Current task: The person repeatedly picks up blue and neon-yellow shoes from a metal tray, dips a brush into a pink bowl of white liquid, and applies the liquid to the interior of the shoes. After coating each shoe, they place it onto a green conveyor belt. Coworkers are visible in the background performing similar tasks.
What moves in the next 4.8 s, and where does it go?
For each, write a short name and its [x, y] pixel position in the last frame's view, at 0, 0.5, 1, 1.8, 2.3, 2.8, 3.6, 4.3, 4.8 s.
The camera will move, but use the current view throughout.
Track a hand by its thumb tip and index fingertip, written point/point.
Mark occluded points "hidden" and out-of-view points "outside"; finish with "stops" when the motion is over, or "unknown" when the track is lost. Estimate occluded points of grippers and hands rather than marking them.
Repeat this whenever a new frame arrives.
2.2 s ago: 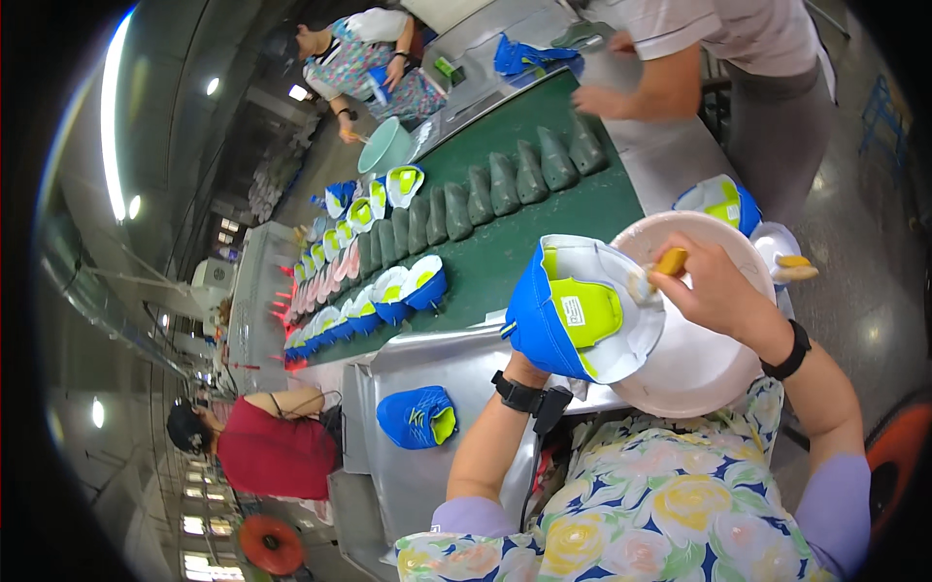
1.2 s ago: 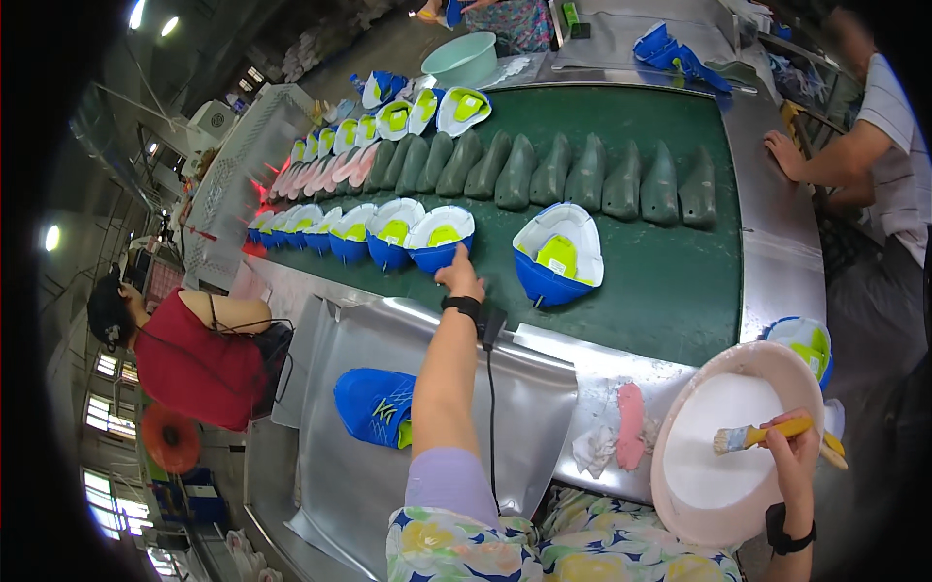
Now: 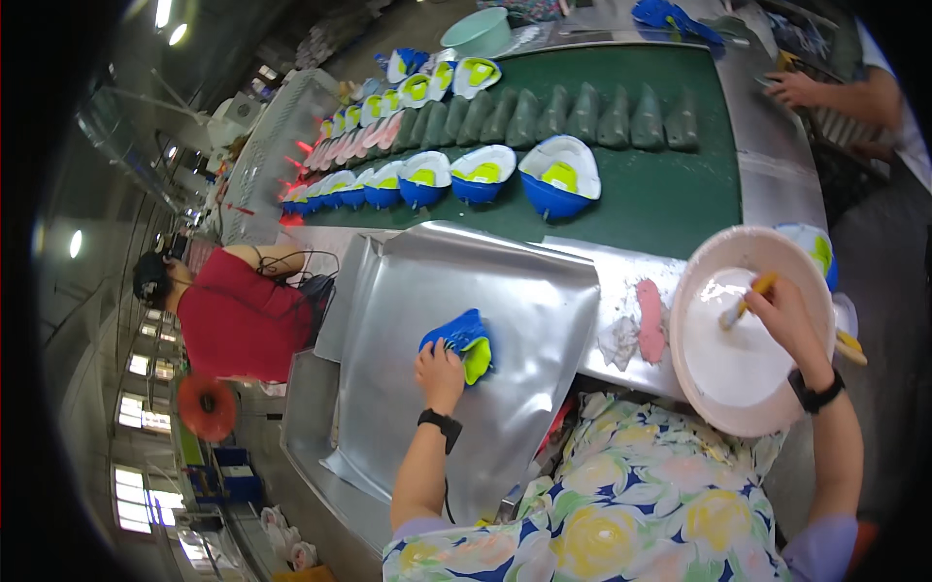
blue and neon-yellow shoe upper: [460, 346] [471, 337] [616, 277] [665, 222] [686, 289] [686, 351] [698, 331] [699, 312] [660, 250]
yellow-handled glue brush: [747, 300] [714, 311] [805, 288] [787, 302] [738, 304] [796, 336] [798, 293] [809, 294] [767, 309]
left hand: [446, 357]/[434, 339] [463, 322]/[459, 308] [593, 237]/[606, 220] [656, 223]/[659, 202] [693, 282]/[701, 258] [695, 294]/[717, 287] [695, 270]/[715, 272] [690, 240]/[713, 244] [627, 228]/[643, 211]
right hand: [752, 297]/[756, 292] [711, 317]/[716, 309] [807, 298]/[809, 286] [798, 292]/[786, 297] [742, 332]/[729, 316] [786, 364]/[801, 348] [798, 296]/[803, 283] [807, 311]/[819, 301] [779, 299]/[777, 301]

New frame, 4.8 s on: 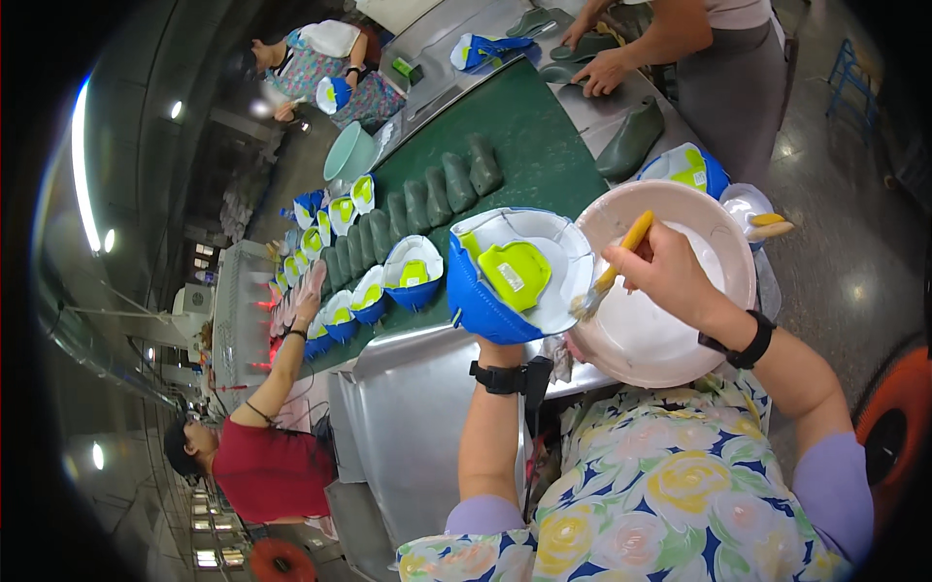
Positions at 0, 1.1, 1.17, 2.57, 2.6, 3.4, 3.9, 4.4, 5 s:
blue and neon-yellow shoe upper: [520, 274] [432, 280] stops
yellow-handled glue brush: [613, 268] [713, 262] [706, 264] [694, 298] [693, 299] [731, 237] [720, 230] [696, 239] [691, 254]
left hand: [477, 275]/[490, 251] [476, 290]/[466, 278] [485, 309]/[477, 299] [503, 345]/[505, 340] [503, 345]/[505, 340] [504, 345]/[505, 339] [504, 342]/[508, 336] [560, 295]/[562, 285] [636, 293]/[636, 286]
right hand: [613, 254]/[626, 253] [730, 243]/[724, 243] [726, 249]/[719, 247] [698, 300]/[703, 288] [698, 300]/[703, 288] [745, 226]/[737, 232] [733, 214]/[723, 224] [712, 226]/[698, 243] [713, 237]/[698, 245]

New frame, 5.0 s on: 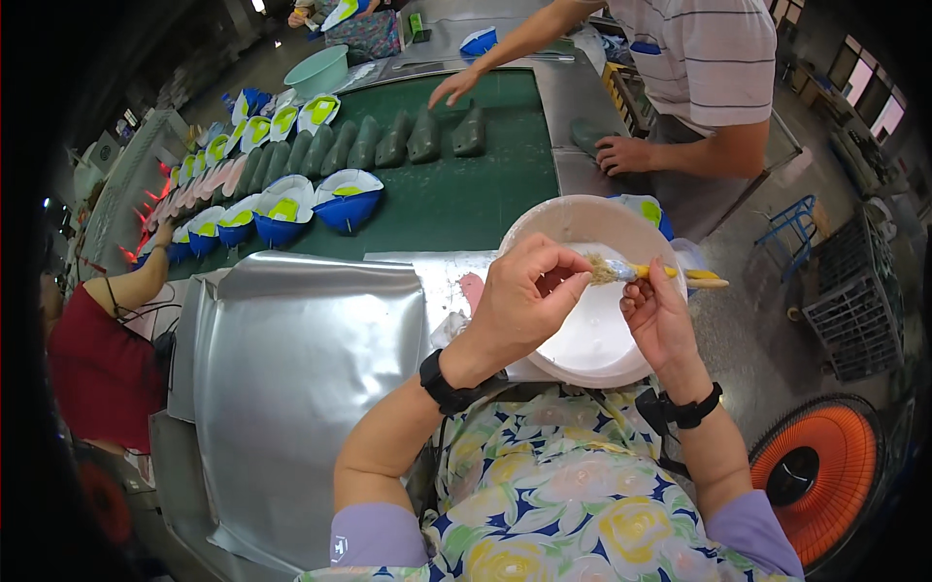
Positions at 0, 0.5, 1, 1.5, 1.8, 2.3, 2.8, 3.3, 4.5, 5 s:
yellow-handled glue brush: [632, 271] [637, 274] [631, 275] [657, 273] [651, 280] [645, 295] [643, 302] [643, 309] [644, 326] [643, 332]
left hand: [582, 280]/[582, 273] [583, 283]/[581, 277] [572, 285]/[566, 281] [540, 274]/[534, 270] [504, 265]/[498, 265] [497, 273]/[489, 272] [502, 283]/[492, 278] [483, 271]/[472, 276] [478, 280]/[482, 283] [476, 280]/[478, 282]
right hand: [661, 260]/[642, 264] [667, 263]/[652, 263] [658, 268]/[646, 269] [678, 275]/[666, 271] [679, 276]/[664, 273] [669, 288]/[657, 288] [666, 294]/[656, 295] [663, 301]/[655, 301] [667, 321]/[657, 322] [665, 325]/[659, 321]

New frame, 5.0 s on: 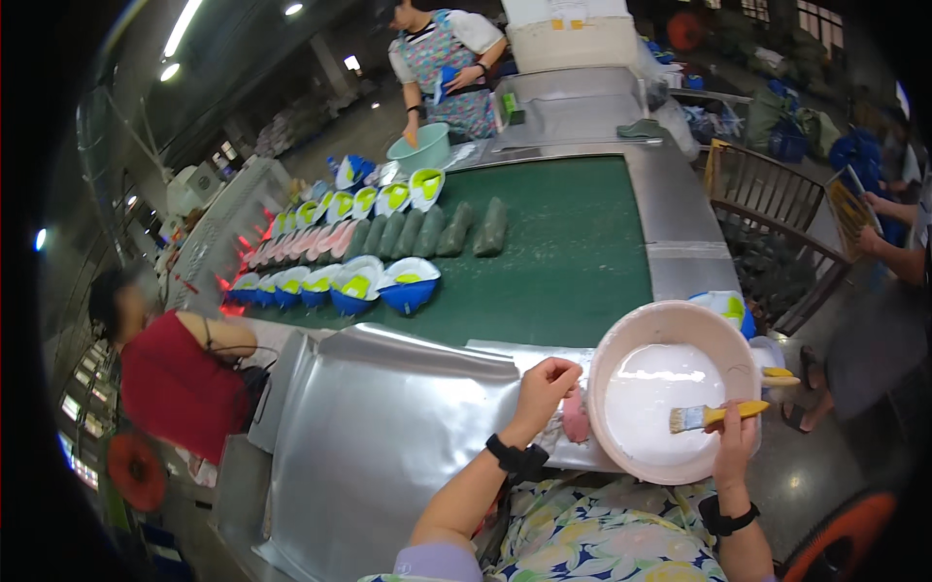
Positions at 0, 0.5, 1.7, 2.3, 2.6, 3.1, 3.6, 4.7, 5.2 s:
left hand: [577, 369]/[578, 372] [589, 379]/[585, 383] [570, 367]/[569, 376] [528, 327]/[512, 305] [466, 296]/[466, 285] [475, 388]/[482, 390] [472, 398]/[467, 399] stops
right hand: [736, 407]/[731, 404] [734, 408]/[727, 403] [733, 410]/[728, 407] [721, 413]/[713, 415] [712, 405]/[705, 401] [708, 407]/[698, 406] [713, 407]/[704, 408] [724, 409]/[718, 412] [716, 416]/[714, 416]

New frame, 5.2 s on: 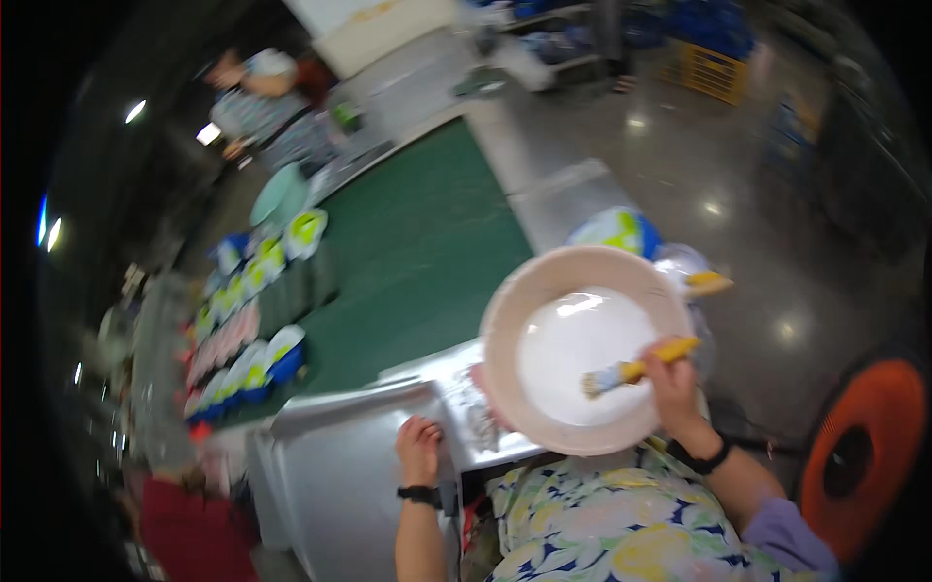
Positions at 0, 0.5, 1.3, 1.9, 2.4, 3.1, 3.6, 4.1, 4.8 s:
right hand: [650, 358]/[649, 358] [666, 354]/[659, 353] [640, 369]/[646, 359] [652, 359]/[656, 355] [651, 358]/[654, 350] [626, 380]/[632, 367] [627, 380]/[632, 366] [627, 379]/[634, 367] [629, 373]/[633, 361]

